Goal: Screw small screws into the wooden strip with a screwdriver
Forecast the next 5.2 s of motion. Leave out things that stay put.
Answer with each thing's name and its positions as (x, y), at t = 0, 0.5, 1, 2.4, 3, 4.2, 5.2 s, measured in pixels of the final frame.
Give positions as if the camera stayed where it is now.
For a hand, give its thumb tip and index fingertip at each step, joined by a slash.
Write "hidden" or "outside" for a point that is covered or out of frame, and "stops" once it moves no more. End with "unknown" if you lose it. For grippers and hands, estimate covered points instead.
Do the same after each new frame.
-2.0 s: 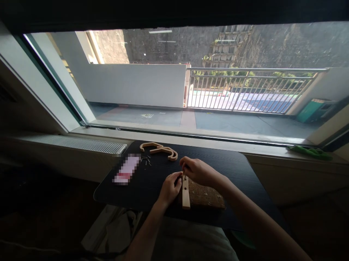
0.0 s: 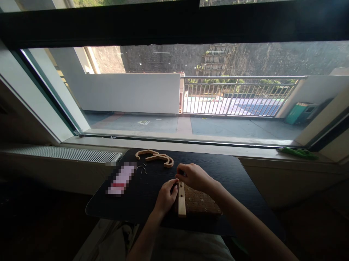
curved wooden hook: (160, 157) (160, 157) (160, 157) (160, 157) (160, 157) (124, 167) (123, 171)
left hand: (175, 186)/(179, 181) (175, 187)/(180, 180) (175, 186)/(179, 181) (176, 187)/(180, 182) (150, 156)/(151, 155) (110, 172)/(113, 173) (109, 175)/(112, 176)

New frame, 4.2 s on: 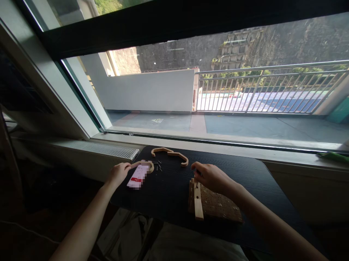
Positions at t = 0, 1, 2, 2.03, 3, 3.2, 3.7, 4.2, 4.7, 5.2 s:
curved wooden hook: (142, 163) (141, 167) (140, 167) (141, 167) (143, 168) (140, 171) stops
left hand: (129, 167)/(132, 168) (128, 170)/(131, 171) (128, 171)/(130, 171) (128, 171)/(130, 172) (139, 169)/(142, 166) (171, 182)/(175, 178) (186, 189)/(191, 182) (190, 191)/(195, 184) stops
right hand: (195, 173)/(192, 171) (195, 173)/(192, 171) (196, 173)/(193, 172) (195, 173)/(193, 172) (195, 173)/(194, 175) (195, 175)/(195, 176) (195, 177)/(194, 176) (197, 179)/(194, 180) stops

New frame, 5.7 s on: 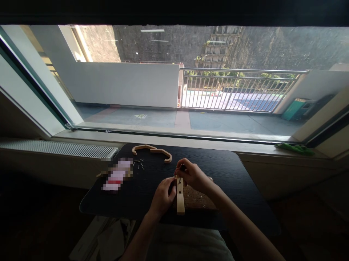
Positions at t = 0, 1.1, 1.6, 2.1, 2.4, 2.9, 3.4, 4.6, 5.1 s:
right hand: (176, 173)/(177, 171) (180, 173)/(177, 174) (182, 171)/(177, 175) (179, 170)/(177, 174) (178, 172)/(176, 175) (178, 171)/(174, 174) (176, 173)/(172, 174) (179, 171)/(172, 162) (184, 171)/(176, 162)

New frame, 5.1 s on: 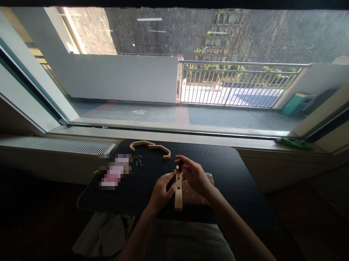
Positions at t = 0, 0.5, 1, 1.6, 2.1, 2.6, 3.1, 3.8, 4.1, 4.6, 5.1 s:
left hand: (175, 183)/(177, 174) (175, 183)/(177, 174) (175, 182)/(177, 174) (176, 182)/(176, 174) (175, 181)/(176, 173) (181, 161)/(178, 159) (181, 163)/(181, 162) (180, 164)/(183, 161) (183, 165)/(183, 161) (181, 164)/(179, 161) (169, 162)/(175, 163)
right hand: (183, 167)/(175, 158) (181, 166)/(176, 157) (177, 168)/(172, 161) (181, 167)/(177, 162) (180, 168)/(176, 162) (178, 168)/(172, 163) (177, 169)/(172, 164) (177, 170)/(177, 171) (178, 169)/(175, 169) (185, 166)/(176, 156) (180, 169)/(172, 162)

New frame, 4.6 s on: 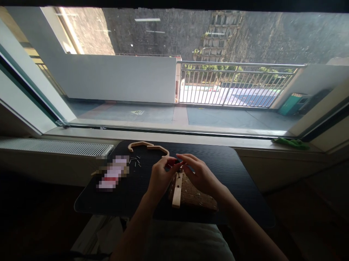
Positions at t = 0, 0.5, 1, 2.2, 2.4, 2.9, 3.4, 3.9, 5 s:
left hand: (180, 164)/(178, 162) (168, 163)/(174, 164) (177, 170)/(180, 170) (176, 183)/(176, 168) (177, 186)/(176, 173) (179, 184)/(183, 176) stops
right hand: (184, 167)/(175, 157) (179, 170)/(171, 163) (181, 170)/(173, 160) (182, 169)/(173, 161) (182, 169)/(173, 161) (180, 170)/(174, 160) (181, 172)/(179, 168) (179, 171)/(175, 169) (178, 170)/(176, 172)

